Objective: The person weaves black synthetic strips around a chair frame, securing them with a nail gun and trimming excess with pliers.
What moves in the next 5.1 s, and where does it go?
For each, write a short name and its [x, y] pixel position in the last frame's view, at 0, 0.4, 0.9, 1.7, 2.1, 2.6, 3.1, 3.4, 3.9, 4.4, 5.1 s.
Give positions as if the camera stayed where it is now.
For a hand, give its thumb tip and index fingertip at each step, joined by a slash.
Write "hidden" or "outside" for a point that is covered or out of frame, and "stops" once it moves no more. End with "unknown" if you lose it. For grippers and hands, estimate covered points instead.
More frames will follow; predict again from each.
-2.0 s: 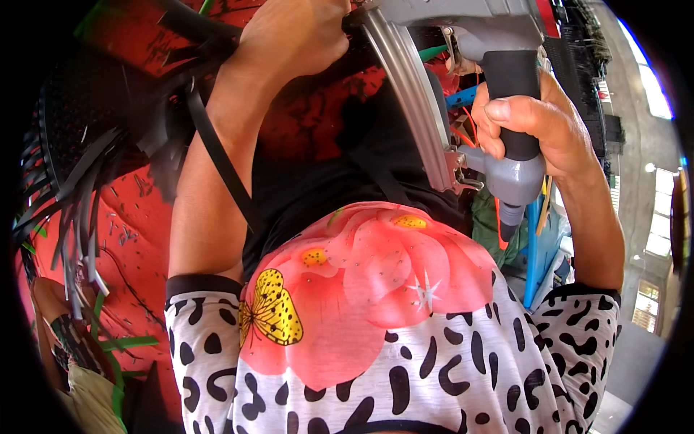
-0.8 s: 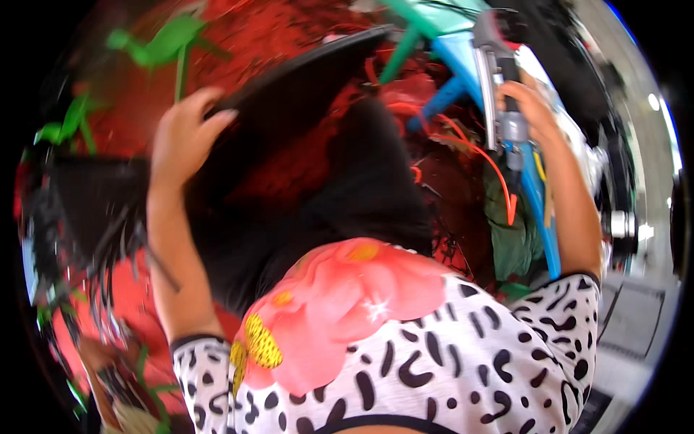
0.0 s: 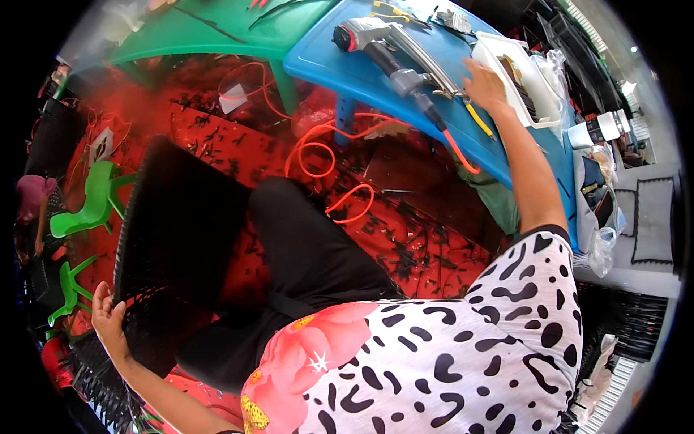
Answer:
wooden-handled hammer: [468, 92] [493, 109] [525, 58] [136, 319] [191, 255] [464, 136] [471, 170] stops
yellow-handled cutting pliers: [475, 112] [475, 112] [475, 112] [475, 112] [475, 112] [475, 112] [475, 112] [423, 100] [288, 92] [122, 342] [135, 269]
black woven chair frame: [168, 255] [171, 247] [172, 249] [175, 282] [190, 252] [176, 258] [164, 271] [168, 269] [169, 286] [177, 299] [181, 279]
left hand: [119, 301]/[103, 277] [116, 293]/[103, 270] [124, 286]/[104, 258] [114, 284]/[100, 260] [116, 283]/[114, 266] [109, 298]/[93, 279] [105, 318]/[91, 299] [113, 299]/[97, 279] [125, 303]/[101, 277] [116, 313]/[104, 285] [121, 298]/[118, 291]
right hand: [465, 74]/[465, 56] [490, 111]/[497, 104] [514, 27]/[519, 26] [160, 288]/[130, 276] [256, 195]/[237, 154] [471, 129]/[470, 108] [453, 70]/[444, 52] [483, 72]/[480, 65] [262, 91]/[258, 80] [154, 329]/[105, 326] [166, 248]/[127, 235]

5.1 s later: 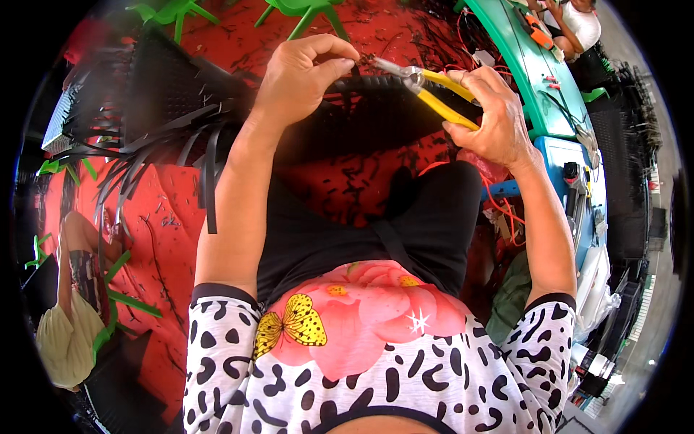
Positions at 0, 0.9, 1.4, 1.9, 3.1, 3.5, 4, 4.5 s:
yellow-handled cutting pliers: [432, 87] [451, 73] [582, 211] [586, 246] [543, 296] [543, 296] hidden hidden
black woven chair frame: [320, 119] [326, 124] [326, 124] [326, 124] [330, 140] [287, 148] [265, 142] [255, 142]
black synthetic strip: hidden hidden hidden hidden [373, 85] [370, 86] [346, 98] [348, 110]
left hand: [346, 61]/[352, 55] [343, 62]/[346, 26] [315, 78]/[322, 44] [271, 71]/[278, 40] [330, 79]/[328, 59] [334, 122]/[323, 111] [335, 132]/[324, 121] [332, 126]/[326, 110]
right hand: [449, 116]/[452, 70] [465, 89]/[454, 80] [583, 213]/[585, 208] [591, 247]/[596, 249] [347, 98]/[360, 101] [358, 91]/[360, 116] [326, 56]/[334, 76] [337, 50]/[338, 75]

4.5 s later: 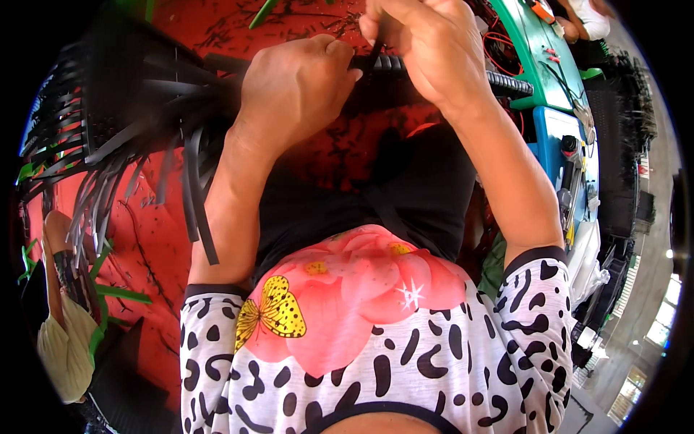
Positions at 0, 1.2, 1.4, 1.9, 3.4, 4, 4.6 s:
black woven chair frame: [244, 98] [255, 165] [251, 165] [248, 156] [205, 114] [209, 112] [218, 117]
black synthetic strip: [375, 52] [360, 79] [351, 76] [357, 67] [364, 80] [355, 89] [360, 94]
left hand: [350, 70]/[344, 52] [355, 159]/[377, 110] [354, 154]/[369, 106] [347, 151]/[369, 105] [331, 110]/[371, 82] [333, 99]/[356, 78] [338, 100]/[349, 77]
right hand: outside/[366, 13] [348, 71]/[373, 82] [337, 69]/[366, 78] [361, 72]/[347, 15] [354, 101]/[338, 102] [374, 115]/[367, 86] [367, 118]/[381, 117]

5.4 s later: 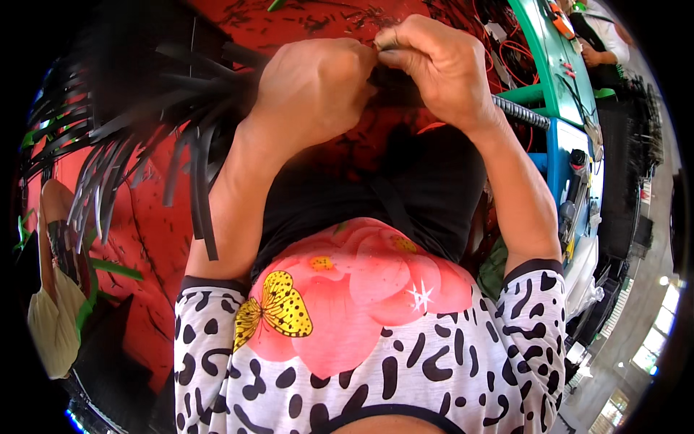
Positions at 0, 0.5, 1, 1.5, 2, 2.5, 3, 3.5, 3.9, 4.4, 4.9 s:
gray pneumatic nail gun: [575, 187] [575, 187] [575, 187] [575, 187] [570, 168] [588, 176] [567, 156] [565, 147] [566, 150] [576, 155] [560, 170]
black woven chair frame: [239, 92] [242, 84] [337, 114] [401, 80] [393, 85] [311, 63] [298, 65] [316, 68] [334, 68] [327, 59] [410, 93]
black synthetic strip: [380, 60] [374, 42] hidden hidden hidden hidden hidden hidden hidden hidden hidden
orange air hose: [526, 186] [526, 186] [526, 186] [526, 186] [526, 186] [538, 190] [531, 296] [540, 276] [542, 264] [538, 258] [521, 173]
left hand: [358, 87]/[363, 64] [355, 87]/[366, 62] [333, 76]/[348, 57] [376, 29]/[381, 19] [376, 47]/[384, 32] [415, 54]/[412, 39] [424, 54]/[434, 39] [446, 61]/[459, 49] [459, 65]/[467, 62] [435, 65]/[445, 52] [404, 36]/[399, 36]
right hand: [388, 50]/[385, 39] [366, 57]/[366, 56] [406, 88]/[422, 49] [545, 110]/[569, 101] [552, 172]/[559, 183] [574, 179]/[578, 178] [549, 210]/[543, 193] [551, 187]/[544, 180] [551, 186]/[544, 185] [559, 176]/[554, 167] [547, 178]/[566, 172]

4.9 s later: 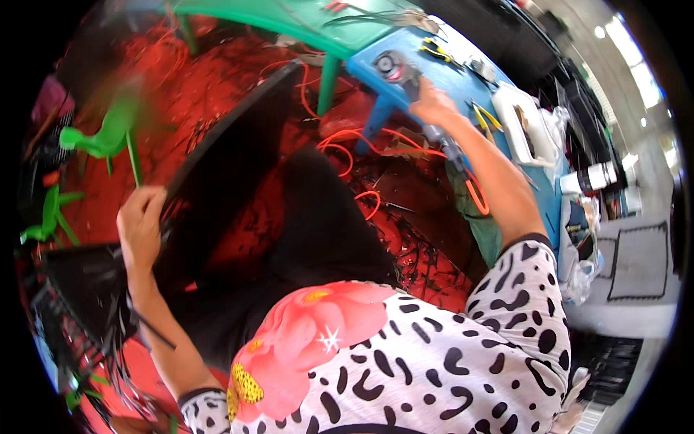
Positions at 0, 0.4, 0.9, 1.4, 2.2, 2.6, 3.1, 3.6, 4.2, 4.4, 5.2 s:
yellow-handled cutting pliers: [484, 117] [484, 117] [516, 109] [204, 152] [231, 121] [489, 101] [488, 119] stops
black woven chair frame: [211, 206] [214, 179] [203, 189] [174, 233] [173, 246] [164, 252] [159, 259] [158, 257] [127, 287] [138, 274] [170, 276]
black synthetic strip: hidden hidden hidden hidden hidden hidden hidden hidden [206, 208] [255, 269] [251, 326]
left hand: [157, 191]/[159, 189] [143, 197]/[140, 179] [150, 180]/[137, 153] [152, 185]/[154, 179] [162, 203]/[165, 201] [140, 199]/[137, 163] [106, 196]/[136, 166] [84, 199]/[115, 169] [156, 197]/[143, 191] [190, 231]/[180, 220] [229, 268]/[206, 251]
right hand: [413, 102]/[426, 75] [422, 77]/[443, 58] [506, 108]/[514, 107] [257, 137]/[225, 106] [267, 115]/[245, 85] [481, 78]/[498, 70] [180, 218]/[159, 206] [176, 211]/[164, 208] [225, 213]/[211, 214] [240, 257]/[230, 250] [261, 320]/[255, 299]

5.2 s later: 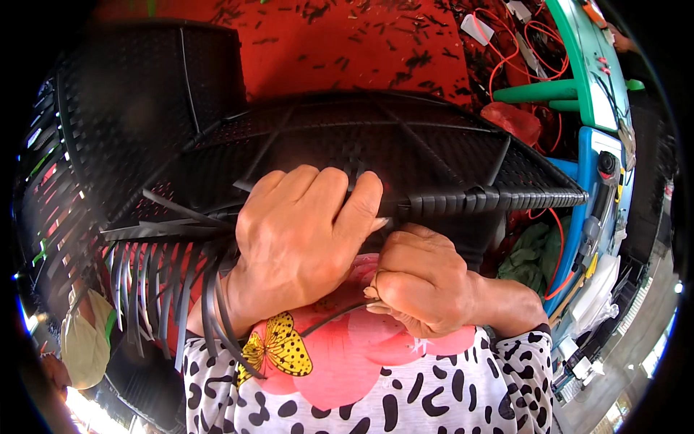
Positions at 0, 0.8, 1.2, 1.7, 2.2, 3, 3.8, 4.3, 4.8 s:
black woven chair frame: [276, 157] [226, 169] [216, 176] [220, 154] [224, 143] [230, 141] [226, 133] [234, 133] [205, 150]
black synthetic strip: [352, 309] [473, 222] [516, 99] [426, 82] [385, 20] [397, 51] hidden hidden [385, 101]
left hand: [374, 218]/[366, 175] [368, 168]/[353, 142] [377, 132]/[381, 108] [397, 114]/[374, 80] [374, 110]/[418, 84] [358, 101]/[410, 76] [366, 102]/[410, 78] [351, 102]/[413, 77] [345, 106]/[390, 78]
right hand: [365, 306]/[387, 290] [413, 241]/[417, 228] [471, 119]/[439, 125] [424, 13]/[433, 46] [383, 34]/[402, 41] [411, 42]/[388, 31] [387, 58]/[367, 58] [390, 87]/[370, 85] [395, 133]/[394, 115]

